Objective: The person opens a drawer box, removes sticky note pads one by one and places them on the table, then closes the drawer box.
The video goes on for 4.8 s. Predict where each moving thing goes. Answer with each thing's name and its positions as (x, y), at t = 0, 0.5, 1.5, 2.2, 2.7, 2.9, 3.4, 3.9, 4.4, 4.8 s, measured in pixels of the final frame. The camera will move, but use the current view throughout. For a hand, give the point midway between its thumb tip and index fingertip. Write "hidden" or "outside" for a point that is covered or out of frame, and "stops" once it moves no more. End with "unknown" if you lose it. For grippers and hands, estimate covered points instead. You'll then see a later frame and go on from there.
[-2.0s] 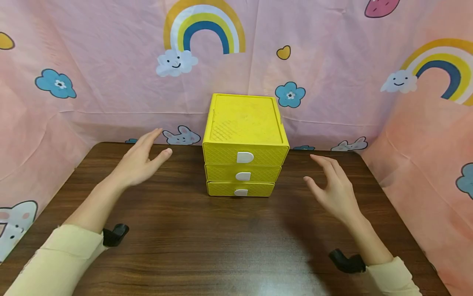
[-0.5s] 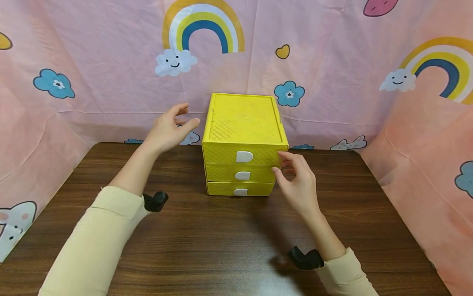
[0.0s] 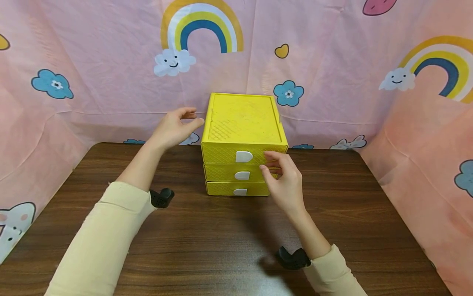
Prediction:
yellow plastic drawer with white handle: (244, 155) (244, 155) (243, 153) (243, 154) (243, 154) (243, 154) (244, 158) (244, 162) (243, 166) (243, 170)
left hand: (193, 113) (198, 116) (203, 118) stops
right hand: (255, 160) (245, 159) (242, 156) (242, 156) (242, 157) (242, 158) (242, 161) (242, 166) (242, 170) (243, 175)

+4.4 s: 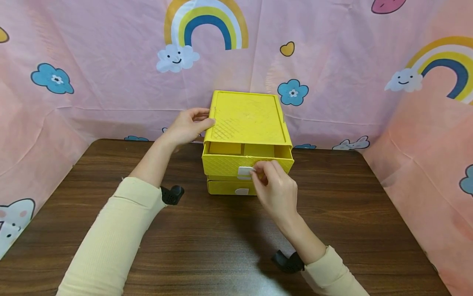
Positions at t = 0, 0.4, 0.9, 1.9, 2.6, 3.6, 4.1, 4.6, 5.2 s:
yellow plastic drawer with white handle: (247, 166) (247, 170) (247, 177) (247, 186) (247, 195) (246, 208) (246, 217) (247, 223) (247, 229)
yellow sticky note pad: (225, 149) (225, 150) (225, 151) (225, 154) (224, 160) (223, 169) (222, 175) (223, 178) (222, 183)
right hand: (246, 170) (247, 175) (247, 182) (247, 190) (248, 199) (247, 212) (247, 221) (248, 227) (247, 235)

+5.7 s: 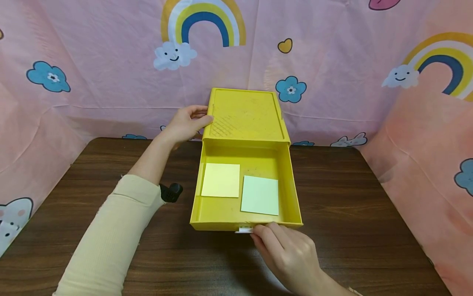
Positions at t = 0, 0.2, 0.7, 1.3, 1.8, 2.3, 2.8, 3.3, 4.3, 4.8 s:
right hand: (246, 231) (246, 233) (246, 235) (250, 232) (254, 223) (253, 215) (242, 200) (231, 185) (213, 175) (211, 178)

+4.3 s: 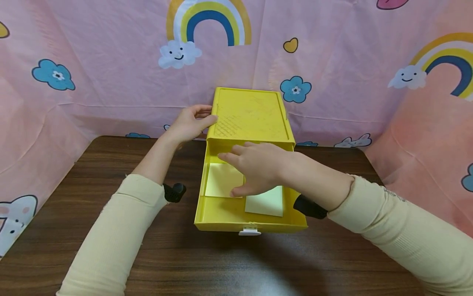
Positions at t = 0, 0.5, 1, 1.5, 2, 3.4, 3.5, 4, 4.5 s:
yellow sticky note pad: (225, 180) (225, 180) (225, 180) (225, 180) (225, 181) (226, 179) (226, 179) (230, 177) (242, 172)
right hand: (218, 175) (215, 178) (217, 179) (219, 180) (221, 182) (224, 178) (224, 177) (228, 178) (239, 172)

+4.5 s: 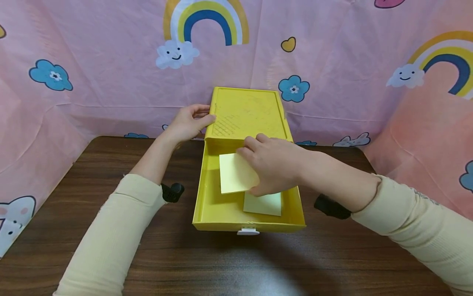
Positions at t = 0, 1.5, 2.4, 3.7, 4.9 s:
yellow sticky note pad: (239, 173) (286, 152) (312, 144) (304, 173) hidden
right hand: (237, 172) (282, 153) (307, 147) (296, 174) (279, 196)

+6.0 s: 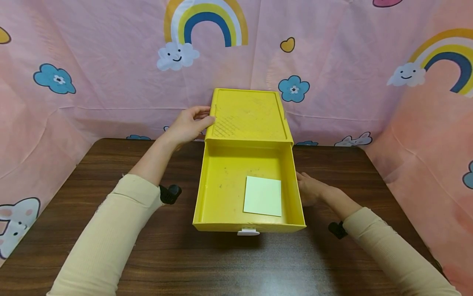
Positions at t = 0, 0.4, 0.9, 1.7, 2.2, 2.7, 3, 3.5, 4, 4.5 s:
right hand: (278, 196) (279, 196) (278, 195) (279, 193) (282, 196) (283, 186) (286, 177) (294, 158) (300, 144) (301, 136)

